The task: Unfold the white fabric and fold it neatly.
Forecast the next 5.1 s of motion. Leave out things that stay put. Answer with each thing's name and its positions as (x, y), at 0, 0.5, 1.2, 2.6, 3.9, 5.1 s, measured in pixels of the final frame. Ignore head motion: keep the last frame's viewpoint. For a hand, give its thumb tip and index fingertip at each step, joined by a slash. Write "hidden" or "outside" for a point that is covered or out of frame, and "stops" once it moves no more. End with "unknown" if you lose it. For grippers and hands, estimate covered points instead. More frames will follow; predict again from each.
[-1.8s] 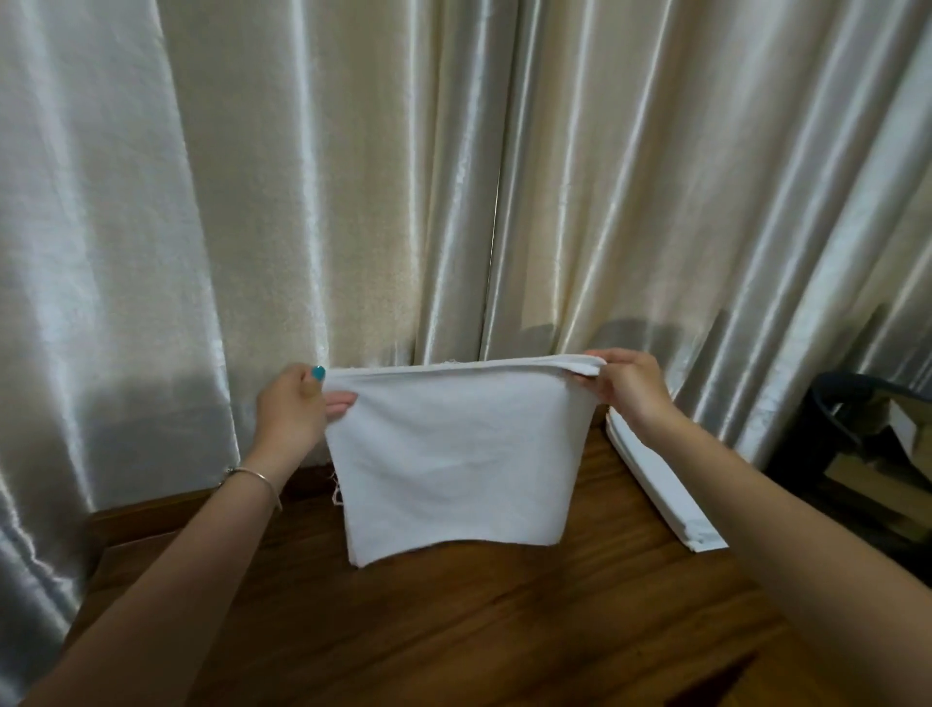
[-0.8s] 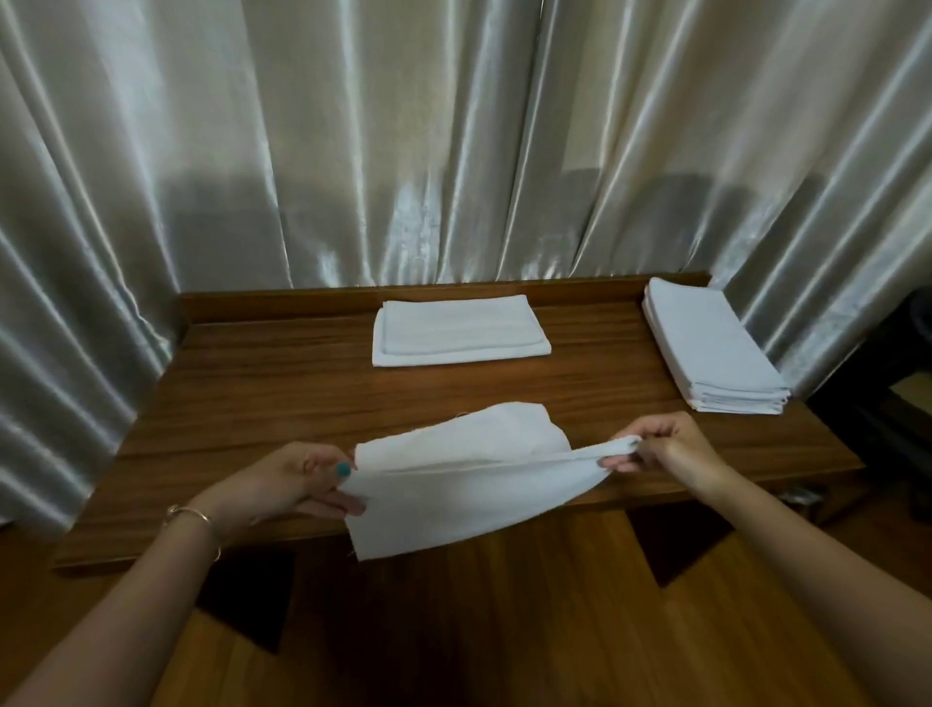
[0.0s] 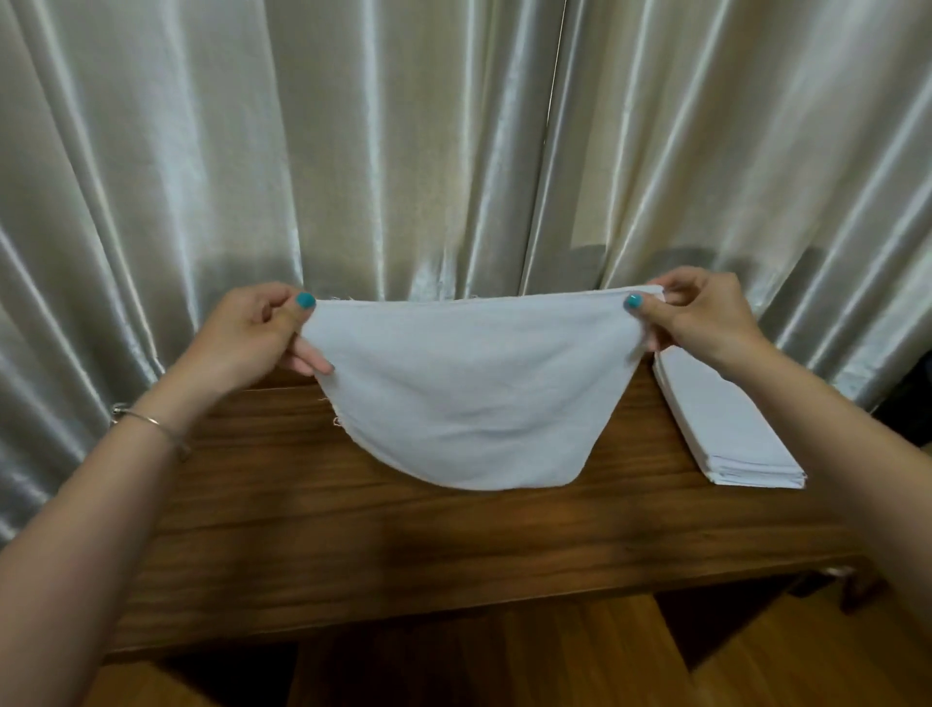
white fabric with frayed edges: (481, 386) (481, 448) (474, 446) (488, 365) (509, 503) (496, 506)
left hand: (310, 293)/(322, 315) (361, 349)/(365, 358) (446, 466)/(460, 448) (403, 354)/(400, 362) (402, 522)/(408, 537) (410, 468)/(402, 487)
right hand: (628, 298)/(644, 298) (561, 330)/(568, 333) (525, 440)/(528, 408) (575, 341)/(576, 340) (625, 473)/(621, 468) (577, 459)/(583, 462)

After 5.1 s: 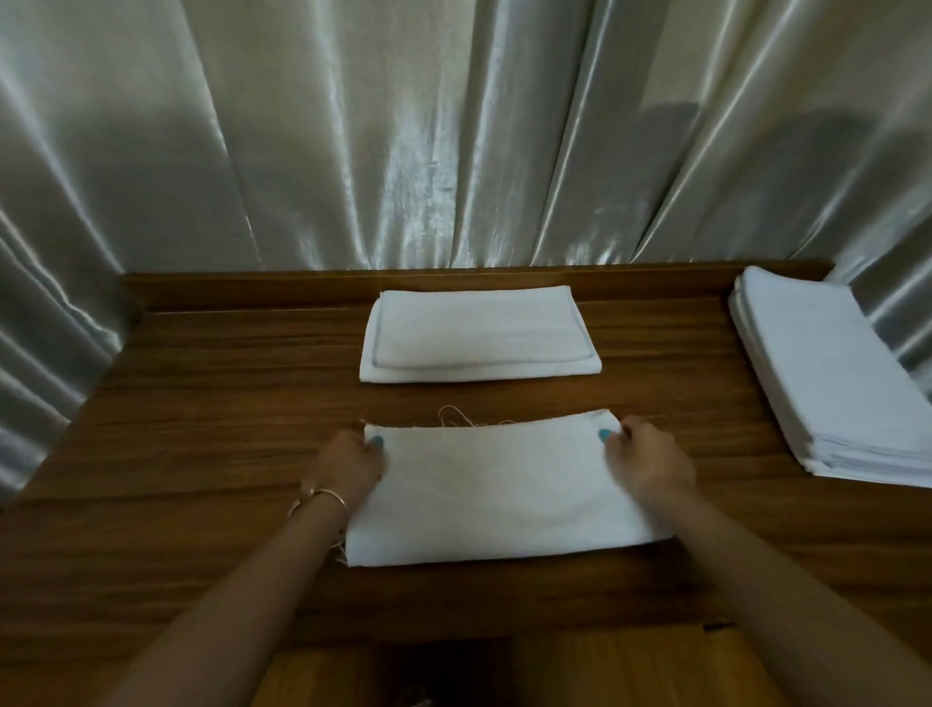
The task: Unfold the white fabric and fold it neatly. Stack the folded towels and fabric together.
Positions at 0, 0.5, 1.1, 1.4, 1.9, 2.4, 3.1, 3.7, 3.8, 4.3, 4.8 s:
white fabric with frayed edges: (498, 490) (503, 491) (498, 495) (501, 495) (507, 493) (476, 299) (472, 318) (479, 327) (477, 331) (481, 342) (492, 393)
pair of folded white towels: (478, 335) (478, 335) (478, 335) (478, 335) (478, 335) (478, 335) (478, 335) (478, 335) (468, 352) (476, 373) (586, 347)
left hand: (381, 434)/(371, 457) (484, 470)/(455, 426) (407, 468)/(369, 437) (423, 467)/(362, 484) (426, 465)/(409, 472) (370, 261)/(361, 270) (406, 306)/(395, 273) (428, 308)/(381, 289) (430, 305)/(367, 305) (441, 311)/(399, 334) (438, 349)/(415, 350)
right hand: (617, 431)/(624, 434) (499, 474)/(491, 431) (583, 452)/(618, 416) (583, 455)/(642, 445) (585, 460)/(604, 461) (574, 263)/(591, 256) (528, 294)/(547, 272) (537, 303)/(574, 285) (536, 306)/(584, 312) (528, 321)/(593, 327) (566, 366)/(606, 399)

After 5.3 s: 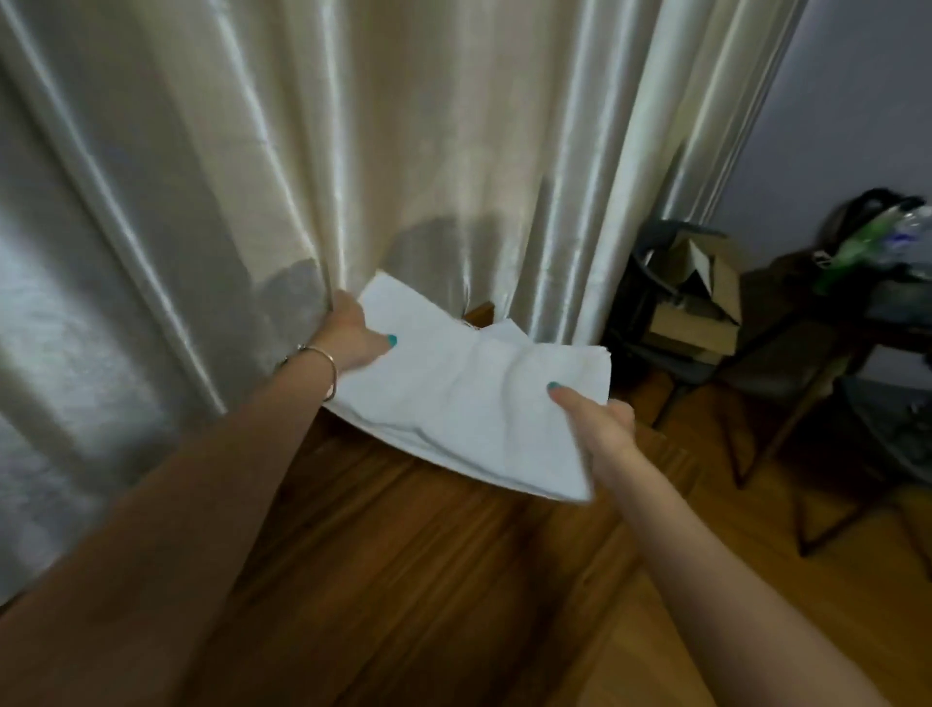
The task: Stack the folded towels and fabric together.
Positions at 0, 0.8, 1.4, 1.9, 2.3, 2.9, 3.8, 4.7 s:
white fabric with frayed edges: (469, 391) (534, 389) (538, 377) (533, 382) (528, 383) (536, 380) (541, 374) (548, 367)
pair of folded white towels: (444, 458) (511, 438) (511, 452) (511, 452) (511, 452) hidden hidden hidden
left hand: (398, 337)/(352, 306) (489, 323)/(480, 290) (534, 334)/(526, 306) (539, 340)/(521, 316) (531, 360)/(493, 339) (535, 360)/(493, 335) (532, 356)/(489, 337) (540, 326)/(496, 314)
right hand: (548, 386)/(570, 401) (585, 402)/(591, 416) (554, 387)/(578, 362) (549, 393)/(576, 368) (547, 399)/(570, 374) (575, 413)/(610, 414) (591, 396)/(617, 386) (560, 375)/(557, 338)

